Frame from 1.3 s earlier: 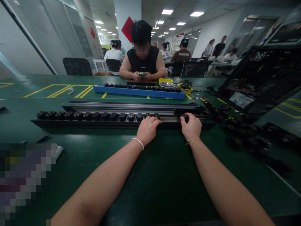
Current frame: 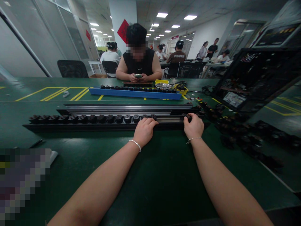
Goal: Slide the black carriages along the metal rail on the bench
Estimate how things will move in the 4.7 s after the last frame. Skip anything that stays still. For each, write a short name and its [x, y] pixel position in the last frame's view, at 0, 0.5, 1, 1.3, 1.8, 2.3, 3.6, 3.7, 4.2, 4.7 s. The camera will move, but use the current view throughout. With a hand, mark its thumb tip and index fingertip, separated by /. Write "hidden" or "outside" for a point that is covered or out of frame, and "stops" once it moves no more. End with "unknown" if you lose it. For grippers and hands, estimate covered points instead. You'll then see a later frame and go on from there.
black carriage with round knob: [189, 117] [193, 118] [197, 118] [198, 118] [201, 117] [203, 117] [209, 118] [210, 117] [214, 117] [214, 121]
right hand: [186, 117]/[188, 115] [190, 117]/[193, 114] [193, 117]/[196, 114] [194, 117]/[197, 114] [198, 117]/[201, 114] [199, 118]/[203, 114] [206, 118]/[209, 114] [206, 118]/[209, 114] [210, 118]/[213, 114] [210, 122]/[212, 119]

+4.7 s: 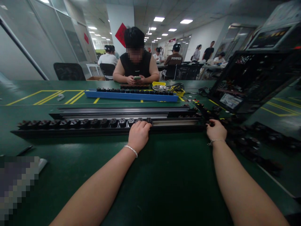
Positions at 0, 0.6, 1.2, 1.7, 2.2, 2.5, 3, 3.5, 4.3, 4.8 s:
black carriage with round knob: [149, 121] [149, 121] [145, 122] [148, 122] [149, 122] [150, 122] [153, 122] [155, 122] [159, 122] [160, 123]
left hand: [148, 129]/[151, 127] [145, 130]/[146, 128] [142, 131]/[143, 129] [141, 130]/[142, 130] [141, 131]/[142, 130] [141, 131]/[142, 130] [144, 134]/[150, 128] stops
right hand: [206, 125]/[208, 121] [210, 119]/[211, 116] [145, 124]/[148, 120] [146, 123]/[149, 121] [148, 123]/[150, 121] [149, 123]/[151, 121] [152, 122]/[155, 121] [154, 123]/[157, 121] [157, 122]/[160, 120] [158, 123]/[161, 122]

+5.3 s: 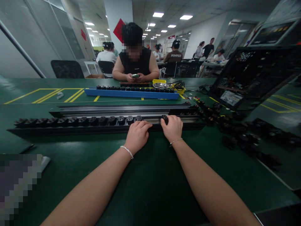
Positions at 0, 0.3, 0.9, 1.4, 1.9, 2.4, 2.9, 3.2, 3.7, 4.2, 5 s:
black carriage with round knob: [165, 119] [166, 119] [168, 119] [169, 119] [172, 119] [174, 119] [176, 119] [178, 119] [179, 119] [178, 119] [183, 118]
right hand: [163, 119]/[165, 119] [164, 119]/[166, 118] [166, 119]/[168, 118] [167, 119]/[169, 118] [171, 119]/[172, 118] [172, 119]/[174, 118] [173, 119]/[175, 119] [175, 119]/[177, 118] [176, 119]/[178, 119] [176, 119]/[178, 119] [181, 119]/[183, 118]

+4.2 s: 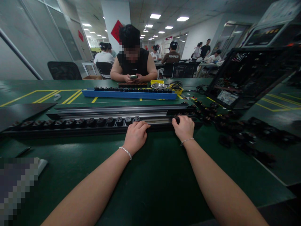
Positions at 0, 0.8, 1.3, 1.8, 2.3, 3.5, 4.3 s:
black carriage with round knob: [176, 119] [181, 118] [182, 118] [183, 118] [187, 117] [196, 118] [201, 118]
right hand: [174, 119]/[176, 119] [179, 119]/[181, 118] [179, 119]/[183, 118] [180, 118]/[184, 119] [184, 118]/[188, 119] [192, 118]/[196, 119] [197, 118]/[200, 119]

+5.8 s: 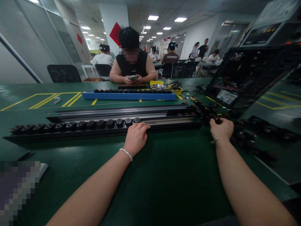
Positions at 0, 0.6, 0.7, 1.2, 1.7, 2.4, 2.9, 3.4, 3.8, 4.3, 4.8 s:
black carriage with round knob: [137, 121] [137, 121] [137, 121] [137, 121] [137, 121] [137, 122] [140, 122] [142, 122] [144, 121] stops
left hand: [144, 132]/[150, 128] [145, 132]/[150, 128] [145, 132]/[150, 128] [145, 133]/[150, 128] [141, 130]/[144, 128] [131, 130]/[128, 118] [135, 136]/[138, 127] stops
right hand: [211, 120]/[214, 121] [210, 125]/[214, 121] [210, 124]/[213, 119] [212, 122]/[214, 117] [178, 121]/[176, 117] [136, 124]/[140, 119] [140, 123]/[142, 120] [141, 123]/[143, 120] [143, 123]/[145, 120] stops

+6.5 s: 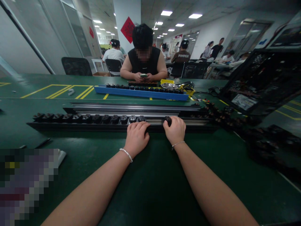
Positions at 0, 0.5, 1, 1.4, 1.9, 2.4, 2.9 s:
black carriage with round knob: [168, 121] [172, 121] [175, 120] [177, 120] [179, 120] [181, 120] [182, 121]
right hand: [166, 121]/[168, 119] [170, 121]/[172, 119] [173, 121]/[175, 120] [176, 121]/[177, 120] [177, 121]/[178, 120] [179, 121]/[180, 120] [180, 122]/[181, 120]

